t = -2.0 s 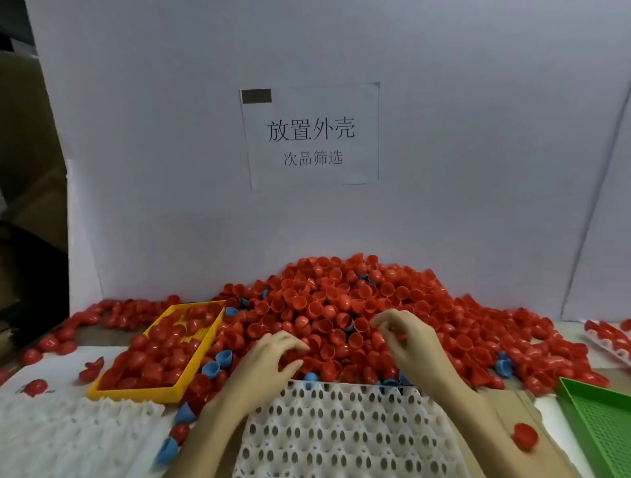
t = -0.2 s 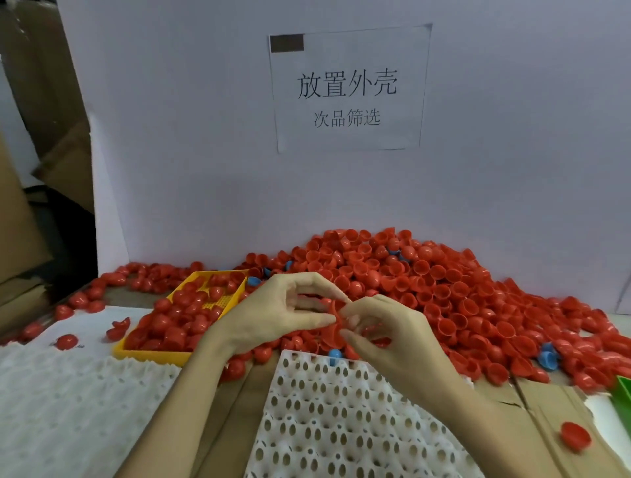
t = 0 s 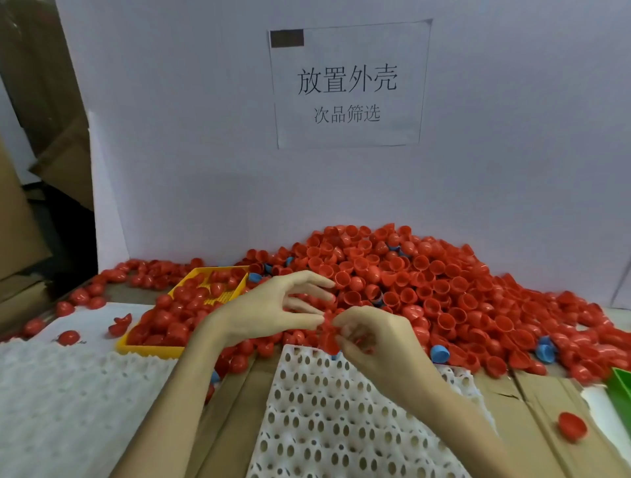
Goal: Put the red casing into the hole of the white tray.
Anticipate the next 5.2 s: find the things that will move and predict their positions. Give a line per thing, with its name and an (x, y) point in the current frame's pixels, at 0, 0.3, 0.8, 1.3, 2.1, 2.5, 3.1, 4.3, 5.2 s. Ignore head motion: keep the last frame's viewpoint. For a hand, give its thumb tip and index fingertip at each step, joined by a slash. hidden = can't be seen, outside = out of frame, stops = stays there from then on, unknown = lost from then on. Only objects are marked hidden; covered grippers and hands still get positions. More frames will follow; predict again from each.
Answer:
red plastic casing: (330, 332) (292, 350) (290, 361) stops
red plastic casing: hidden hidden hidden hidden (399, 296) (372, 313) (322, 355) (312, 363) (312, 363)
left hand: (324, 323)/(337, 293) (276, 350)/(277, 356) (287, 347)/(274, 363) (297, 324)/(287, 340) (382, 296)/(379, 280) (354, 283)/(345, 306) (308, 267)/(299, 303) (318, 289)/(310, 316) (358, 292)/(368, 298)
right hand: (342, 339)/(329, 328) (303, 345)/(296, 340) (294, 348)/(296, 347) (405, 323)/(404, 315) (405, 288)/(390, 289) (384, 308)/(367, 281) (332, 343)/(319, 337) (423, 320)/(406, 312) (373, 311)/(375, 294)

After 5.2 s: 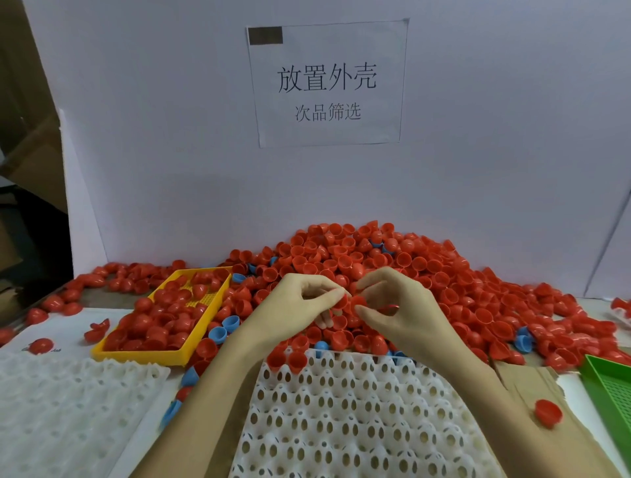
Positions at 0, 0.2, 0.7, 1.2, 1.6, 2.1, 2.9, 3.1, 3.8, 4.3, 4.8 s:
red plastic casing: (353, 302) (342, 301) (337, 340) (314, 363) stops
red plastic casing: hidden hidden hidden hidden hidden hidden (348, 304) (344, 326) (336, 365) stops
left hand: (340, 289)/(350, 295) (339, 285)/(347, 302) (309, 275)/(319, 292) (302, 275)/(308, 296) (304, 279)/(309, 299) (315, 288)/(320, 307) (354, 315)/(357, 291) (343, 313)/(343, 294) (335, 307)/(335, 309) (337, 308)/(336, 316) (338, 359)/(342, 364)
right hand: (355, 307)/(357, 291) (351, 314)/(347, 293) (339, 330)/(338, 325) (312, 350)/(313, 347) (346, 320)/(344, 324) (418, 326)/(390, 329) (358, 313)/(350, 302) (353, 324)/(347, 315) (333, 347)/(331, 344) (330, 353)/(329, 347) (405, 338)/(387, 335)

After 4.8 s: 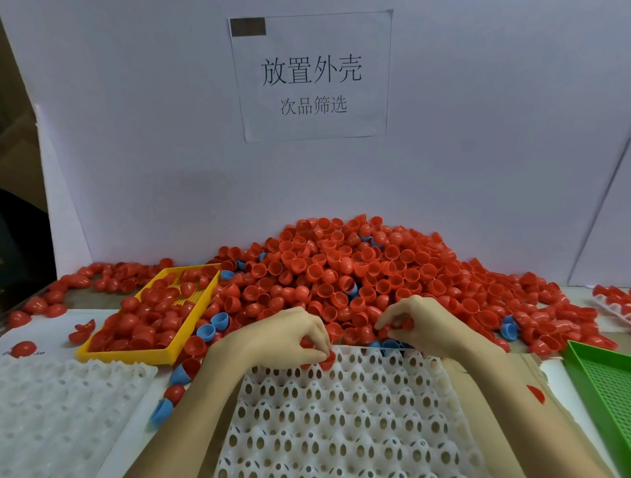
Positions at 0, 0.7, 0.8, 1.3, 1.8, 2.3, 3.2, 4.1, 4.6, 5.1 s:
red plastic casing: hidden (358, 297) (361, 296) (357, 297) (345, 293) (350, 353) (347, 360) stops
red plastic casing: hidden hidden hidden hidden hidden hidden hidden (360, 311) (360, 317) (368, 360)
left hand: (326, 352)/(331, 357) (344, 296)/(347, 272) (346, 296)/(350, 280) (348, 293)/(344, 299) (364, 306)/(339, 295) (328, 288)/(318, 312) (336, 339)/(338, 343) (363, 315)/(364, 284) (355, 307)/(362, 282) (347, 336)/(352, 337)
right hand: (393, 330)/(376, 327) (365, 291)/(352, 285) (367, 289)/(353, 285) (366, 291)/(358, 277) (354, 289)/(353, 295) (350, 342)/(351, 339) (425, 310)/(408, 315) (373, 314)/(359, 307) (363, 316)/(355, 303) (371, 349)/(361, 343)

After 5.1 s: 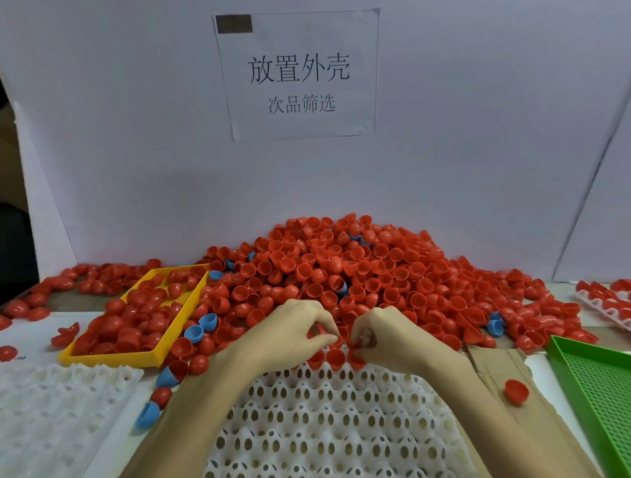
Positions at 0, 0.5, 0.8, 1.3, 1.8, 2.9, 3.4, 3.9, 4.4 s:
red plastic casing: hidden hidden hidden hidden (363, 296) (353, 293) (383, 331) (376, 357) (376, 360)
left hand: (336, 335)/(341, 336) (345, 349)/(349, 351) (348, 347)/(351, 350) (346, 337)/(349, 338) (363, 307)/(351, 263) (337, 284)/(355, 282) (337, 282)/(342, 268) (337, 294)/(345, 294) (317, 285)/(330, 285)
right hand: (360, 347)/(351, 342) (410, 297)/(393, 297) (425, 306)/(414, 294) (412, 291)/(407, 288) (378, 290)/(382, 290) (369, 285)/(358, 273) (381, 327)/(378, 324) (374, 351)/(370, 342) (377, 317)/(376, 316)

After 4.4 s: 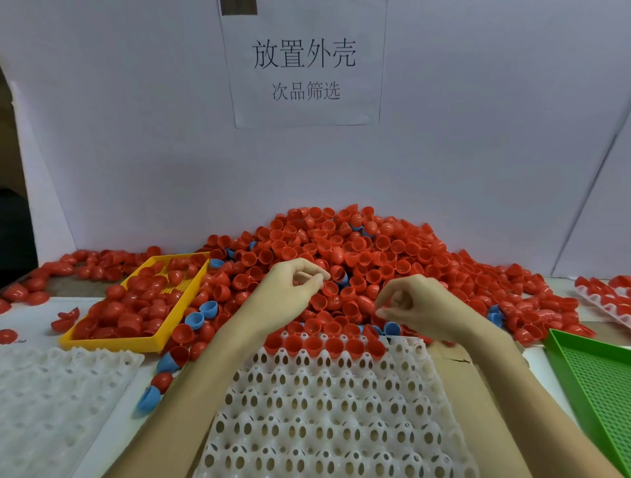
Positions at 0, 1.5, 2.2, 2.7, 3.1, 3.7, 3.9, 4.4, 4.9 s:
red plastic casing: hidden (348, 269) (361, 280) (388, 317) (398, 349) stops
left hand: (320, 274)/(332, 274) (360, 279)/(352, 265) (359, 285)/(375, 265) (351, 287)/(366, 284) (356, 295)/(372, 299) (348, 289)/(364, 294) (348, 290)/(363, 294) (352, 296)/(363, 298) (361, 283)/(355, 266)
right hand: (378, 307)/(377, 306) (370, 276)/(352, 268) (373, 293)/(356, 280) (393, 311)/(388, 309) (398, 341)/(389, 335) (414, 308)/(404, 308) (431, 290)/(409, 284) (416, 284)/(410, 276) (373, 270)/(369, 267)

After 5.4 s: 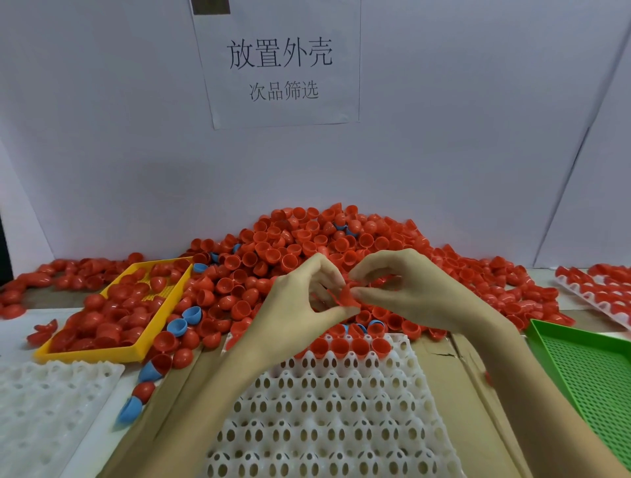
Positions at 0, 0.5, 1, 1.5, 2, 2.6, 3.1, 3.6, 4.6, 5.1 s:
red plastic casing: (348, 296) (404, 340) (399, 345) (401, 348) (401, 348) (401, 348) (401, 348) (401, 348) hidden hidden
red plastic casing: hidden hidden hidden hidden hidden (339, 277) (342, 257) (311, 304) (289, 335) (269, 337)
left hand: (360, 309)/(344, 286) (350, 307)/(349, 302) (349, 313)/(350, 307) (335, 315)/(338, 316) (333, 313)/(336, 313) (325, 268)/(332, 264) (328, 261)/(336, 247) (214, 322)/(218, 312) (277, 346)/(269, 331) (269, 346)/(254, 303)
right hand: (351, 288)/(346, 284) (409, 335)/(397, 330) (399, 343)/(389, 332) (423, 289)/(405, 280) (417, 290)/(400, 281) (337, 295)/(336, 272) (363, 268)/(344, 255) (316, 300)/(306, 295) (304, 361)/(301, 363) (303, 356)/(290, 357)

